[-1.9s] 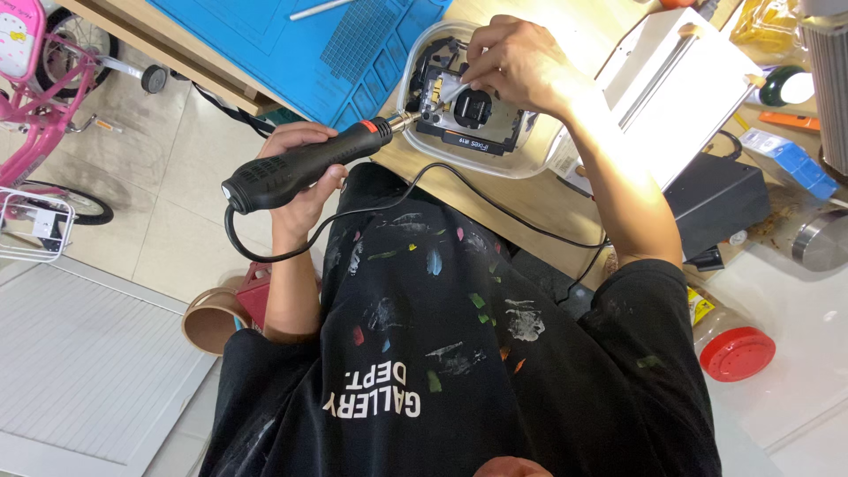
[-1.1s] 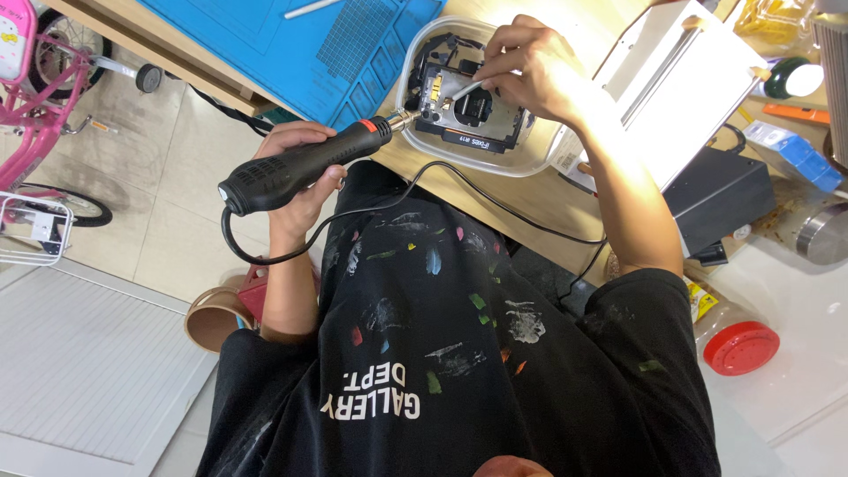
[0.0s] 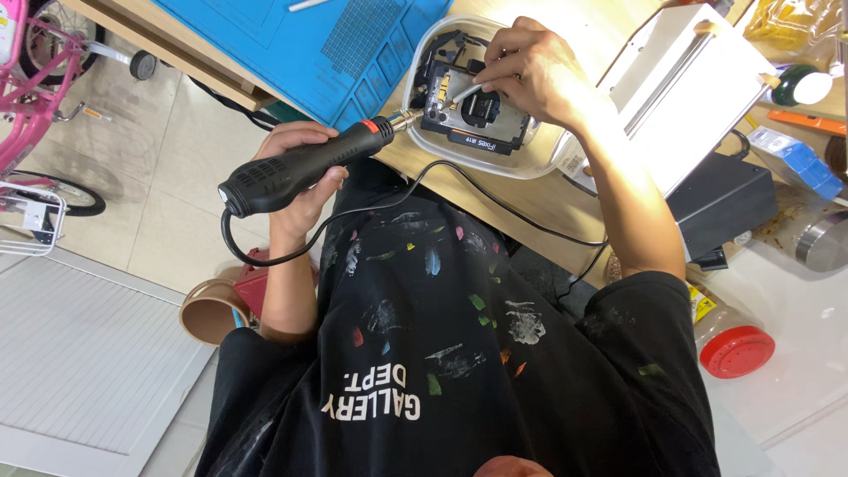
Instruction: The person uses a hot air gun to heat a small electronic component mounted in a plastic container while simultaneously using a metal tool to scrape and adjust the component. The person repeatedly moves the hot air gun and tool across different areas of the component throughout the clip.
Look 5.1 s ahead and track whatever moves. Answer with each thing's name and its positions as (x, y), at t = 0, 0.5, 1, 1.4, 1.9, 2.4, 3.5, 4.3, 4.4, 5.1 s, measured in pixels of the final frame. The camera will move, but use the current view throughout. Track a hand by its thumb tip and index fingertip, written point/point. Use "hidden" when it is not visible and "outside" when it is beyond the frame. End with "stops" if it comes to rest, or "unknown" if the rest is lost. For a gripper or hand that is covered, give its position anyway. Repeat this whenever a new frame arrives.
right hand: (491, 89)/(480, 79) (490, 89)/(482, 77) (498, 83)/(484, 72) (494, 89)/(482, 76) (492, 89)/(482, 77) (483, 91)/(479, 81) (478, 98)/(476, 84) (478, 94)/(476, 81) (474, 94)/(471, 80) (472, 99)/(471, 85)

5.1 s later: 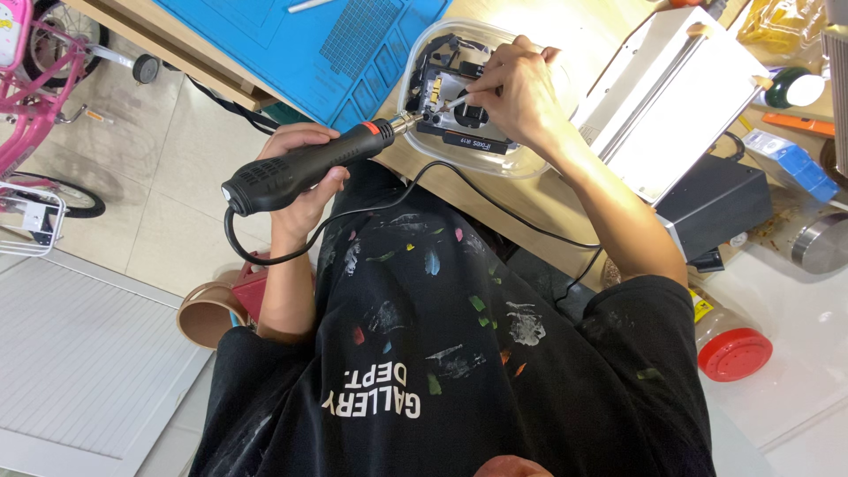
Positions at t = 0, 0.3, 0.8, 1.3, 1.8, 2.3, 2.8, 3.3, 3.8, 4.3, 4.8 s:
black hot air gun: (309, 166) (308, 165) (308, 167) (305, 167) (309, 165) (307, 168) (307, 167) (304, 167) (301, 167) (304, 160) (296, 146)
silver metal scraper knife: (461, 99) (461, 100) (458, 102) (461, 103) (458, 102) (466, 99) (462, 101) (467, 101) (498, 93) (508, 114) (535, 126)
left hand: (351, 165)/(325, 142) (351, 167)/(323, 139) (349, 168)/(323, 142) (346, 166)/(319, 140) (348, 164)/(324, 139) (346, 168)/(323, 142) (345, 165)/(320, 140) (341, 165)/(317, 140) (336, 166)/(310, 141) (345, 163)/(318, 133) (326, 154)/(292, 125)
right hand: (470, 101)/(469, 87) (473, 101)/(470, 88) (466, 105)/(465, 91) (468, 107)/(467, 91) (465, 103)/(463, 88) (469, 108)/(467, 84) (461, 104)/(473, 96) (464, 105)/(478, 95) (499, 97)/(513, 84) (513, 118)/(519, 106) (540, 131)/(550, 124)

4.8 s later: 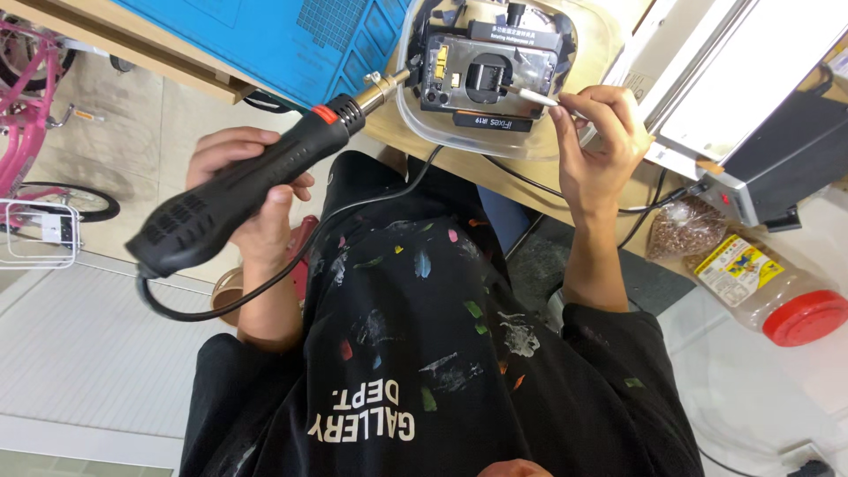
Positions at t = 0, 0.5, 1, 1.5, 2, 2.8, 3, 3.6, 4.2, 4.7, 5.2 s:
black hot air gun: (256, 182) (254, 169) (275, 162) (279, 170) (276, 171) (273, 177) (273, 182) (269, 190) (270, 186) (274, 178) (273, 205)
silver metal scraper knife: (546, 101) (577, 106) (514, 132) (500, 119) (501, 122) (499, 106) (496, 97) (489, 90) (491, 92) (489, 95) (482, 85)
left hand: (287, 190)/(250, 153) (273, 190)/(227, 138) (293, 175)/(243, 138) (294, 175)/(245, 157) (293, 178)/(245, 158) (287, 185)/(245, 160) (291, 189)/(246, 165) (286, 192)/(244, 169) (287, 195)/(244, 167) (296, 188)/(253, 161) (305, 223)/(272, 185)
right hand: (554, 105)/(566, 97) (588, 117)/(598, 105) (530, 136)/(532, 126) (512, 122)/(512, 115) (515, 126)/(516, 115) (515, 109)/(512, 101) (518, 98)/(506, 87) (528, 86)/(512, 82) (510, 82)/(507, 77) (511, 85)/(505, 82) (517, 75)/(498, 71)

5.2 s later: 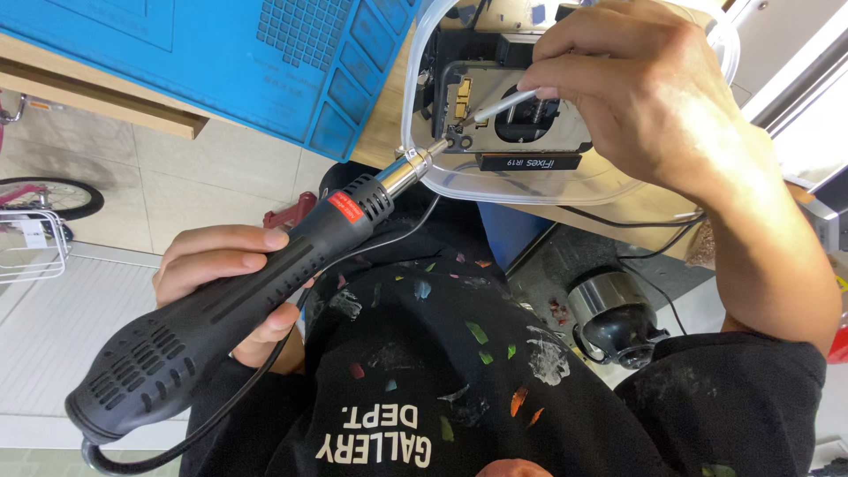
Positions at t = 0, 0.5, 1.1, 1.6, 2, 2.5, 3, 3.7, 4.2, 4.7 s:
black hot air gun: (254, 291) (254, 290) (253, 290) (250, 288) (256, 287) (255, 291) (254, 289) (261, 298) (301, 287) (318, 243)
silver metal scraper knife: (517, 99) (518, 116) (521, 119) (527, 122) (532, 127) (529, 114) (524, 110) (525, 160) (521, 158) (530, 149)
left hand: (297, 313)/(251, 260) (299, 306)/(250, 251) (290, 306)/(248, 252) (291, 303)/(245, 249) (296, 306)/(252, 252) (293, 314)/(248, 258) (300, 309)/(245, 258) (316, 311)/(265, 272) (351, 290)/(312, 244) (372, 243)/(330, 198)
right hand: (567, 85)/(542, 83) (545, 95)/(539, 99) (551, 103)/(545, 96) (558, 112)/(547, 106) (571, 120)/(552, 113) (580, 103)/(553, 101) (583, 103)/(555, 103) (548, 161)/(537, 156) (543, 168)/(538, 157) (541, 154)/(542, 150)

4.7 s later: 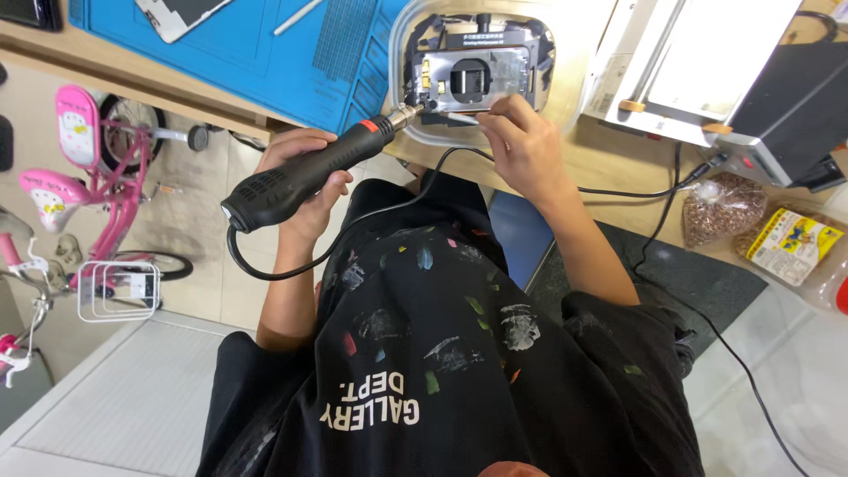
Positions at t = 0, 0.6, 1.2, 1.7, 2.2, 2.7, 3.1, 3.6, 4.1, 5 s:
black hot air gun: (310, 172) (302, 166) (302, 163) (298, 167) stops
silver metal scraper knife: (473, 121) (481, 114) (475, 100) (467, 109) (462, 107) (465, 108) (464, 109) (459, 111) (461, 113) (451, 109)
left hand: (349, 172)/(321, 143) (339, 166)/(310, 137) (338, 166)/(310, 135) (334, 169)/(306, 138) (330, 171)/(302, 140) stops
right hand: (484, 126)/(481, 119) (489, 118)/(487, 111) (491, 102)/(482, 98) (477, 115)/(471, 104) (476, 119)/(465, 102) (474, 115)/(475, 108) (474, 118)/(474, 111) (466, 122)/(468, 119) (471, 127)/(470, 115) (468, 124)/(453, 107)

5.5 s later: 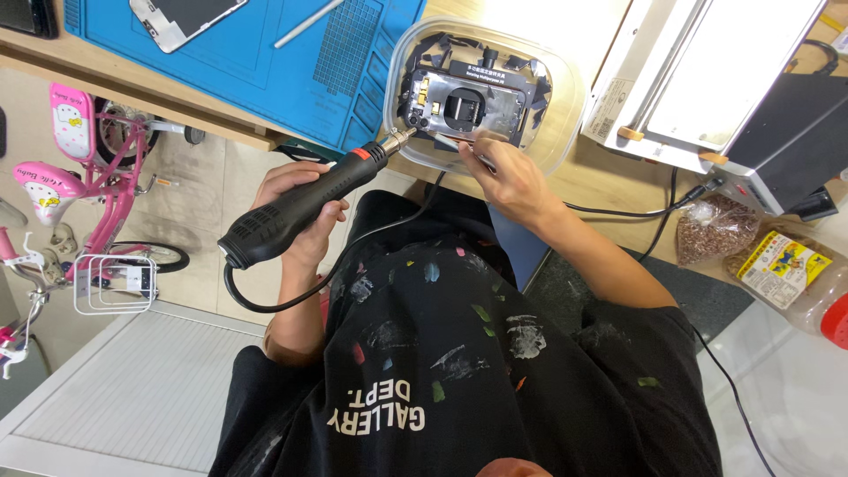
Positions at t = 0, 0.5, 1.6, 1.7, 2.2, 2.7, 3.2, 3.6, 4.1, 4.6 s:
right hand: (475, 161)/(459, 140) (462, 157)/(463, 142) (456, 161)/(451, 143) (466, 167)/(457, 142) (462, 160)/(462, 146) (461, 159)/(458, 148) (459, 158)/(457, 141) (466, 157)/(459, 141) (454, 155)/(459, 146) (459, 177)/(454, 158)

